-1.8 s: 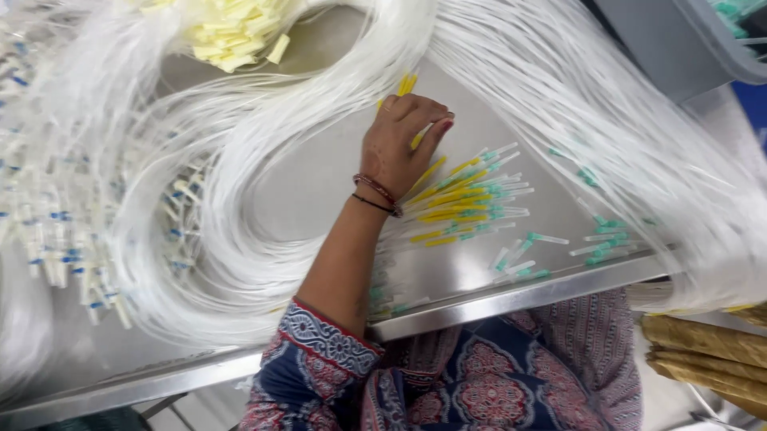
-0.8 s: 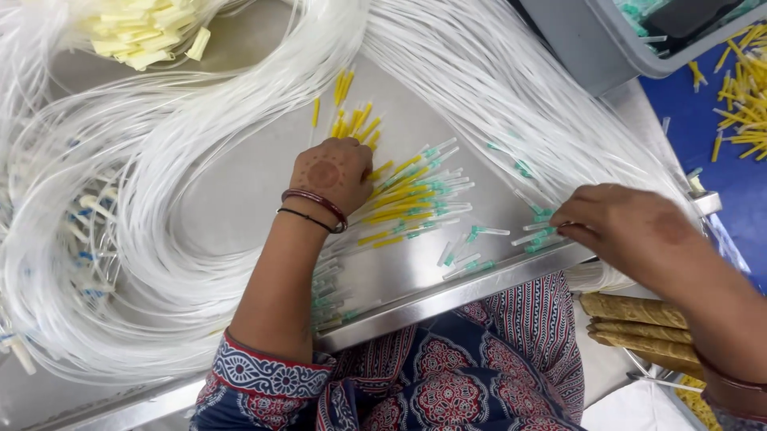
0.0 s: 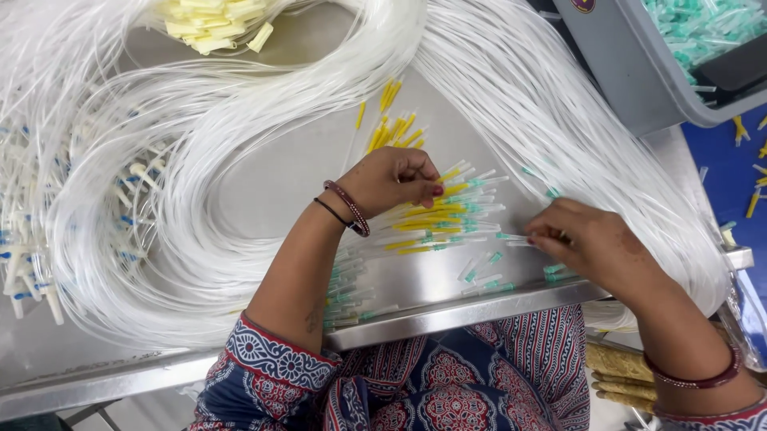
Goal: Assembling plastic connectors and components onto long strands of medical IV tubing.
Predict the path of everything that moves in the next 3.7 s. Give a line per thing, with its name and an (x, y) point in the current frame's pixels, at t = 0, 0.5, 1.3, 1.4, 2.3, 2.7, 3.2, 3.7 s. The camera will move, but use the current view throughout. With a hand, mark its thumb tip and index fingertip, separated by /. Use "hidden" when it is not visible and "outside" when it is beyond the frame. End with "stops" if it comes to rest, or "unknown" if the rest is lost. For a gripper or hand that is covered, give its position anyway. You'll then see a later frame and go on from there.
clear IV tubes with yellow tips: (439, 182) (437, 194) (439, 195) (441, 194) (437, 192) (439, 191) (440, 191) (442, 203)
teal connector with clear cap: (518, 238) (474, 196) (472, 198) (470, 198) (468, 191) (466, 186) (466, 188) hidden
teal connector with clear cap: hidden (501, 243) (501, 243) (501, 243) (505, 238) (476, 189) (473, 193) (473, 199)
left hand: (439, 189)/(436, 189) (439, 201)/(442, 200) (440, 205)/(442, 201) (440, 205)/(442, 201) (447, 206)/(444, 196) (449, 200)/(448, 188) (448, 197)/(445, 195) (456, 193)/(451, 188)
right hand: (532, 244)/(529, 230) (497, 194)/(493, 183) (487, 201)/(487, 184) (491, 199)/(488, 190) (515, 247)/(509, 234) (494, 199)/(488, 182) (493, 201)/(487, 186) (490, 209)/(485, 195)

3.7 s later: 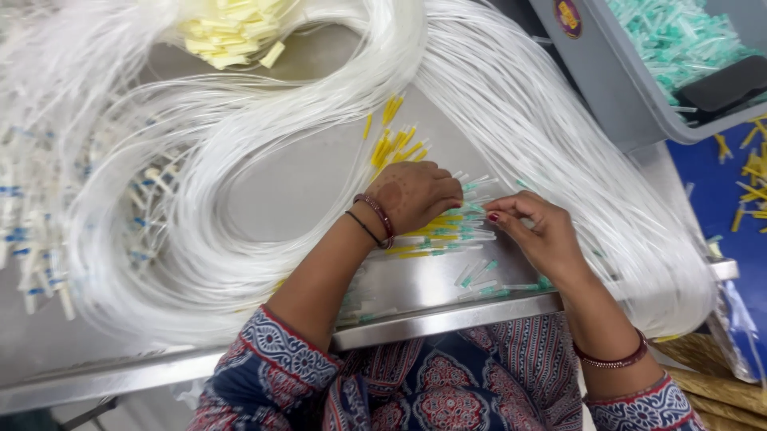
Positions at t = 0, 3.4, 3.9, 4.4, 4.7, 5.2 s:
right hand: (492, 219)/(487, 206) (512, 224)/(514, 219) (505, 213)/(503, 207) (514, 208)/(511, 198) (487, 275)/(482, 264) (486, 280)/(480, 260)

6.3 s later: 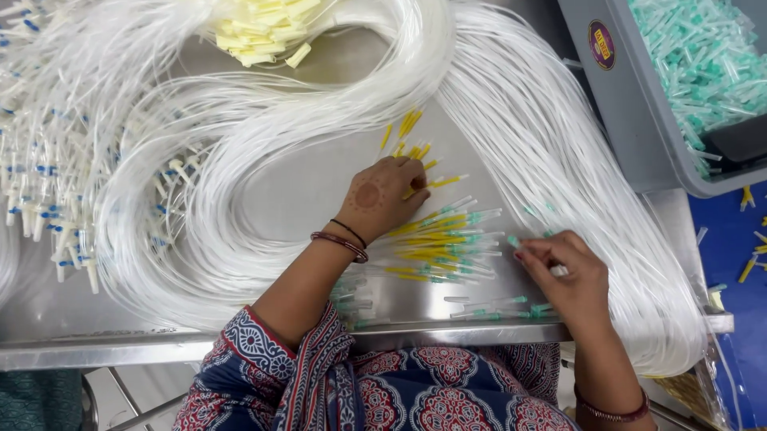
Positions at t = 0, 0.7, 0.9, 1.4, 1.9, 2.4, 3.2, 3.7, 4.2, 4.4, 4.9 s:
clear IV tubes with yellow tips: (436, 183) (443, 213) (444, 218) (441, 214) (444, 213) (447, 215) (448, 217) (447, 218) (454, 225) (461, 228) hidden
teal connector with clear cap: (527, 249) (492, 207) (484, 212) (493, 202) (481, 214) (472, 214) (482, 215) (480, 214) (485, 213) hidden hidden
teal connector with clear cap: hidden hidden hidden hidden hidden hidden (509, 296) (511, 240) (486, 227) (491, 228) hidden
left hand: (423, 191)/(415, 185) (444, 218)/(454, 209) (446, 224)/(450, 222) (448, 217)/(449, 219) (447, 217)/(449, 216) (451, 216)/(448, 211) (458, 229)/(466, 221) (464, 226)/(462, 226) (467, 235)/(459, 223) (469, 238)/(472, 221) (416, 164)/(411, 153)
right hand: (522, 255)/(525, 241) (487, 215)/(484, 198) (486, 220)/(475, 202) (497, 208)/(496, 195) (491, 219)/(489, 207) (486, 219)/(479, 212) (513, 305)/(504, 289) (512, 244)/(518, 232) (501, 239)/(500, 239) (507, 242)/(509, 233) (518, 313)/(511, 291)

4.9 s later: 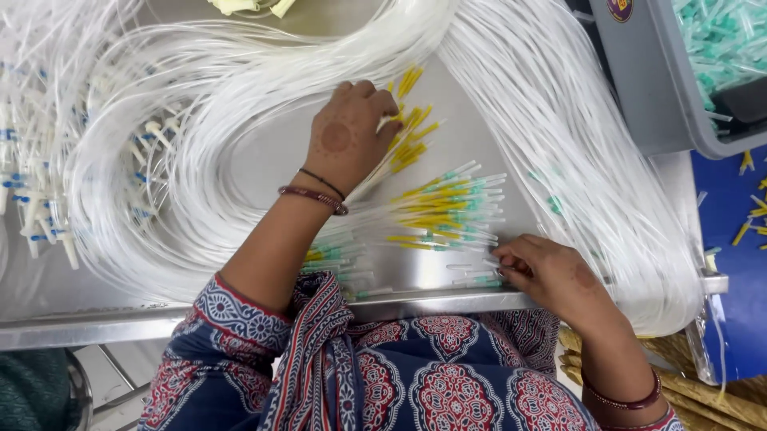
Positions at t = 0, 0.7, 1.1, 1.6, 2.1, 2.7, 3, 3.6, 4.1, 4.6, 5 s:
clear IV tubes with yellow tips: (399, 129) (397, 161) (408, 157) (432, 174) (434, 183) (440, 188) (444, 196) (441, 196) (446, 205) (448, 211) (454, 213)
teal connector with clear cap: (499, 260) (501, 240) (500, 237) (475, 184) (464, 189) (471, 184) stops
teal connector with clear cap: hidden hidden hidden hidden hidden (459, 278) (458, 282) (478, 243) (495, 213) (489, 217) (490, 218)
left hand: (401, 124)/(396, 112) (391, 180)/(385, 160) (398, 167)/(397, 156) (430, 184)/(431, 184) (437, 195)/(428, 191) (446, 197)/(443, 190) (448, 205)/(450, 197) (451, 205)/(448, 201) (453, 214)/(453, 210) (451, 219)/(450, 216) (454, 219)/(450, 216)
right hand: (505, 274)/(498, 253) (500, 250)/(498, 232) (500, 247)/(501, 230) (475, 192)/(474, 175) (469, 198)/(462, 193) (471, 286)/(465, 275) (457, 293)/(459, 283) (486, 250)/(477, 241) (501, 217)/(501, 208) (497, 224)/(494, 214) (495, 221)/(491, 212)

